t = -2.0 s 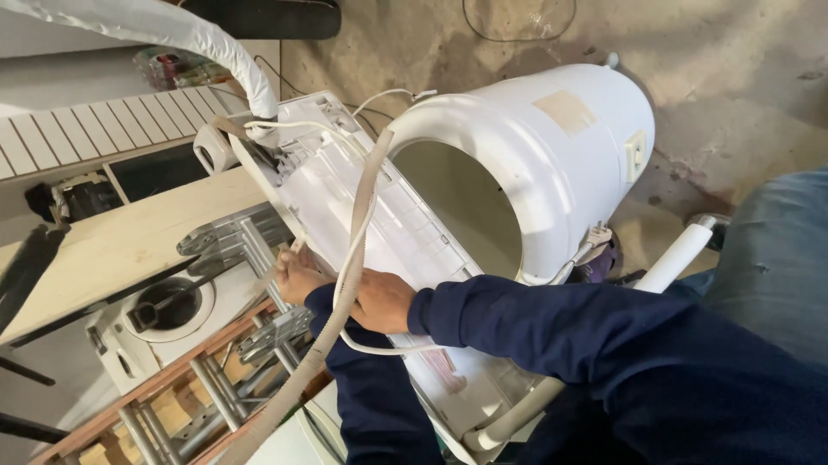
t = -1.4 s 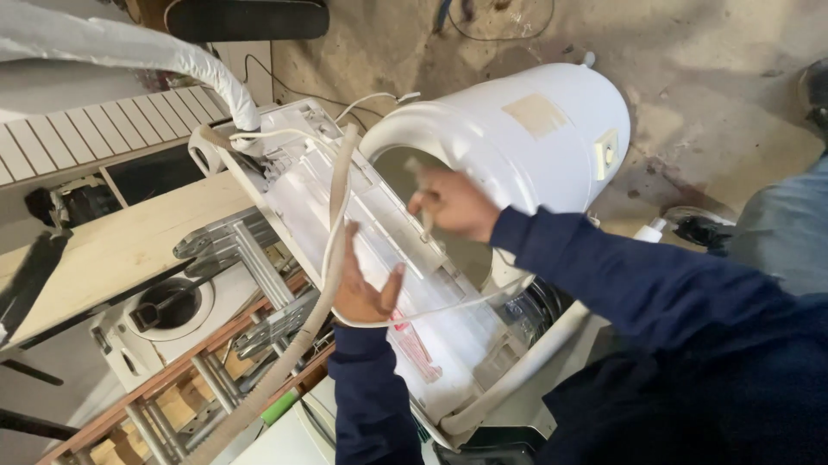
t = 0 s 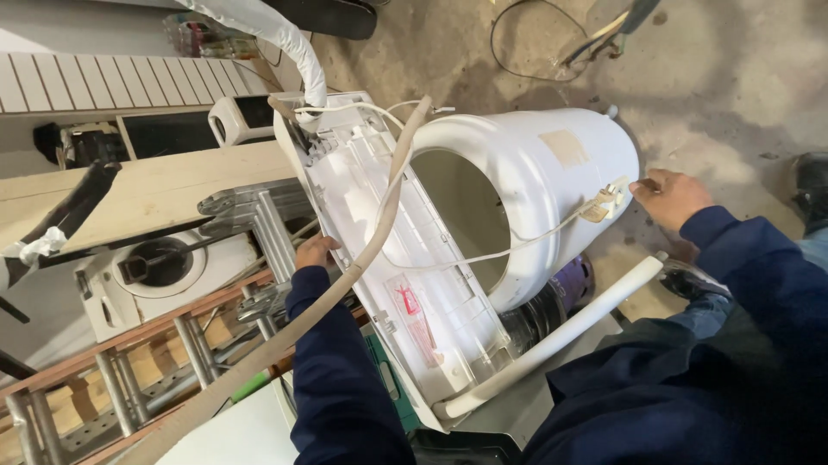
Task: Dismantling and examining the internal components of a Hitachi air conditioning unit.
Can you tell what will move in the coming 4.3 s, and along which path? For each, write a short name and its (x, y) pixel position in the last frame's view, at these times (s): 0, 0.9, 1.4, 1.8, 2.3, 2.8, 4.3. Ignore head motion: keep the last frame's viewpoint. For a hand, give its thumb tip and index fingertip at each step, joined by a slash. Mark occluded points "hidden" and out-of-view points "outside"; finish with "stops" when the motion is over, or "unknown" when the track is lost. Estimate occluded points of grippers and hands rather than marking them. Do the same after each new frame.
white Hitachi air conditioner unit: (395, 258) (372, 259) (372, 237) (379, 236) (361, 233) stops
left hand: (330, 241)/(336, 240) (312, 250)/(296, 226) (338, 246)/(324, 244) (343, 288)/(341, 272) (338, 277)/(318, 259) (333, 276)/(314, 255) (340, 306)/(346, 303)
right hand: (633, 188)/(644, 186) (656, 189)/(661, 182) (671, 179)/(676, 173) (566, 224)/(564, 221) (366, 316)/(371, 306) (356, 311)/(354, 302) (382, 335)/(373, 320)

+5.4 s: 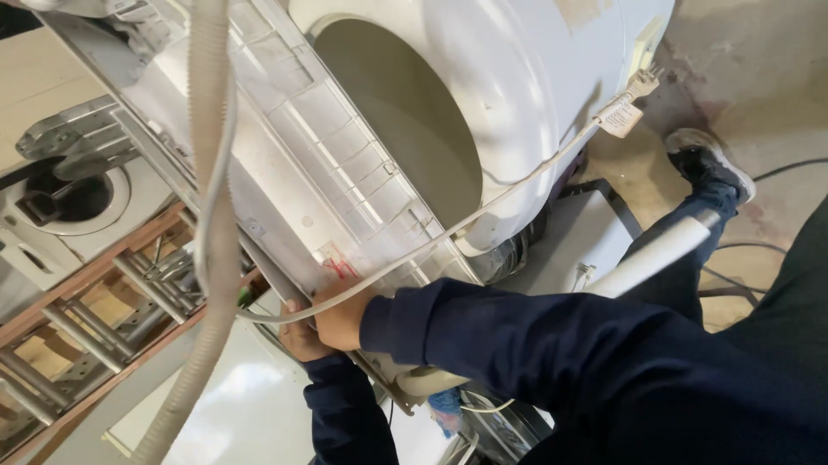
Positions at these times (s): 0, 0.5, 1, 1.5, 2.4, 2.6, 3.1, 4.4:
white Hitachi air conditioner unit: (298, 174) (302, 168) (307, 162) (314, 175) (291, 165) (283, 164) (307, 178) (283, 162)
left hand: (289, 305)/(305, 299) (295, 271)/(301, 259) (303, 247)/(289, 235) (278, 240)/(264, 230) (291, 253)/(271, 246) (293, 250)/(272, 244) (300, 248)/(275, 243) (269, 249)/(293, 237)
right hand: (319, 318)/(326, 309) (323, 293)/(334, 292) (325, 291)/(333, 290) (357, 316)/(357, 308) (379, 362)/(354, 342) (381, 359)/(351, 345) (346, 359)/(354, 333) (309, 308)/(319, 275)

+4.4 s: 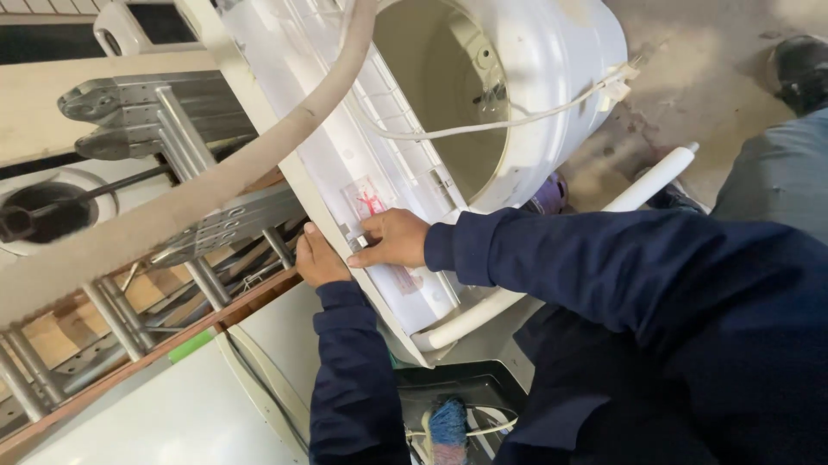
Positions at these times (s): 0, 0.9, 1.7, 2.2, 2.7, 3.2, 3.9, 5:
white Hitachi air conditioner unit: (349, 149) (302, 250) (309, 224) (291, 221) (282, 248) (268, 308) (277, 295) (154, 345)
left hand: (309, 226)/(326, 226) (365, 359)/(359, 352) (339, 283)/(329, 260) (319, 280)/(314, 248) (339, 307)/(335, 279) (341, 368)/(304, 384) (341, 307)/(323, 332) (184, 391)/(189, 415)
right hand: (353, 263)/(358, 246) (341, 288)/(320, 272) (367, 273)/(346, 254) (343, 266)/(320, 256) (312, 291)/(327, 280) (300, 273)/(261, 259) (285, 304)/(260, 279) (124, 387)/(119, 360)

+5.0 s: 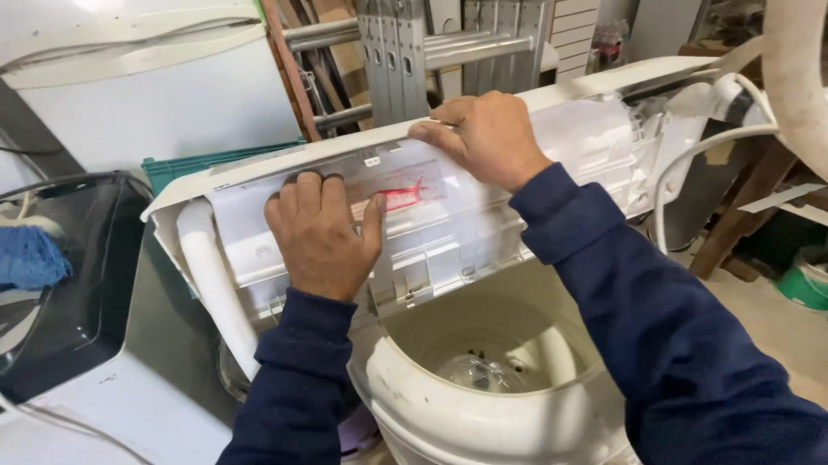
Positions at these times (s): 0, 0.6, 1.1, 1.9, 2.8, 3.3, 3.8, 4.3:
white Hitachi air conditioner unit: (453, 194) (483, 206) (492, 195) (501, 229) (542, 223) (540, 218) (545, 236) (528, 226)
left hand: (379, 204)/(341, 196) (273, 236)/(221, 160) (266, 182)/(263, 135) (318, 255)/(278, 211) (298, 207)/(257, 174) (296, 198)/(254, 160) (305, 215)/(264, 172) (304, 204)/(260, 147)
right hand: (410, 138)/(432, 129) (469, 141)/(479, 107) (492, 145)/(486, 103) (385, 165)/(393, 143) (323, 183)/(350, 163) (327, 174)/(343, 154) (322, 167)/(351, 144) (328, 153)/(359, 129)

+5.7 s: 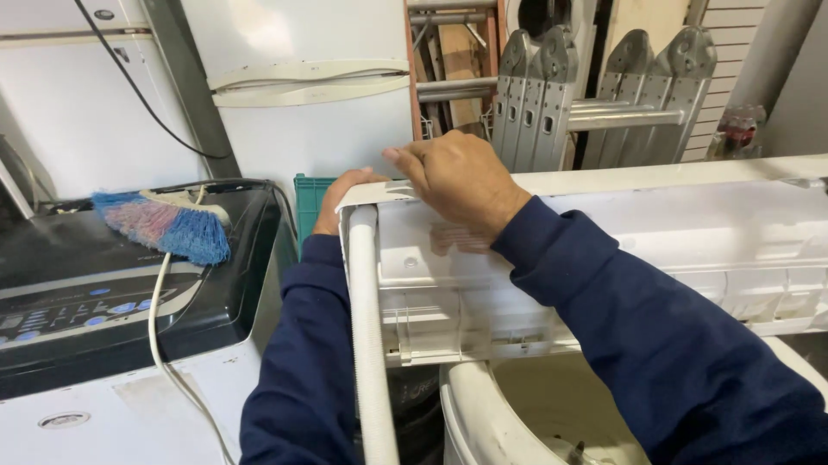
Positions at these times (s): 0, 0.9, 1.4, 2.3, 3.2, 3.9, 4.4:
white Hitachi air conditioner unit: (621, 245) (589, 234) (616, 189) (647, 300) (658, 363) (683, 383) (693, 369)
left hand: (361, 165)/(385, 180) (401, 182)/(386, 175) (399, 106)/(393, 117) (477, 265)/(467, 247) (489, 388)/(528, 307) (584, 400)/(589, 323) (593, 397)/(597, 304)
right hand: (388, 155)/(404, 168) (482, 401)/(494, 351) (490, 340)/(523, 304) outside (562, 412)/(560, 401) (538, 387)/(571, 364) (550, 396)/(569, 377)

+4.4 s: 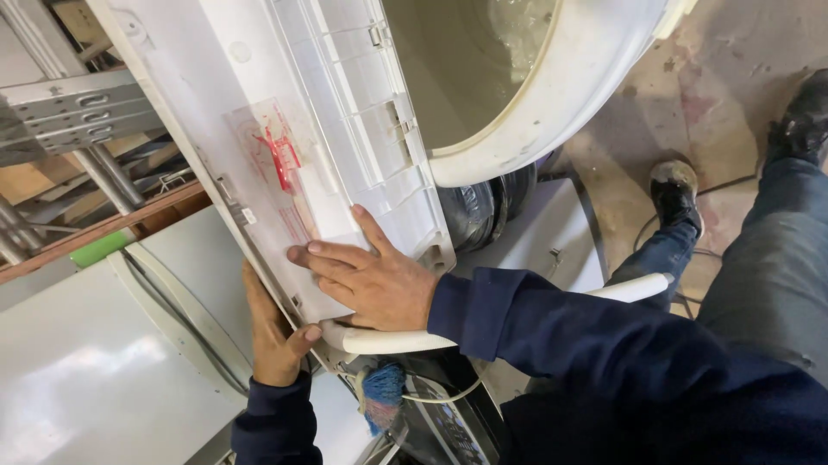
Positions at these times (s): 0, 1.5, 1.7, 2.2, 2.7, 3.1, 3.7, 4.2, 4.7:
white Hitachi air conditioner unit: (298, 116) (281, 126) (279, 124) (272, 112) (265, 114) (271, 117) (284, 112) (266, 133) (289, 106)
left hand: (317, 325)/(251, 253) (268, 282)/(256, 234) (266, 272)/(257, 223) (264, 265)/(233, 207) (215, 280)/(230, 218) (230, 281)/(215, 218) (249, 281)/(212, 210) (194, 334)/(223, 296) (272, 283)/(217, 245)
right hand: (342, 316)/(329, 281) (430, 224)/(415, 230) (429, 220)/(413, 225) (415, 224)/(401, 222) (417, 231)/(402, 226) (435, 227)/(417, 219) (442, 274)/(459, 246) (379, 348)/(381, 264) (360, 338)/(377, 262)

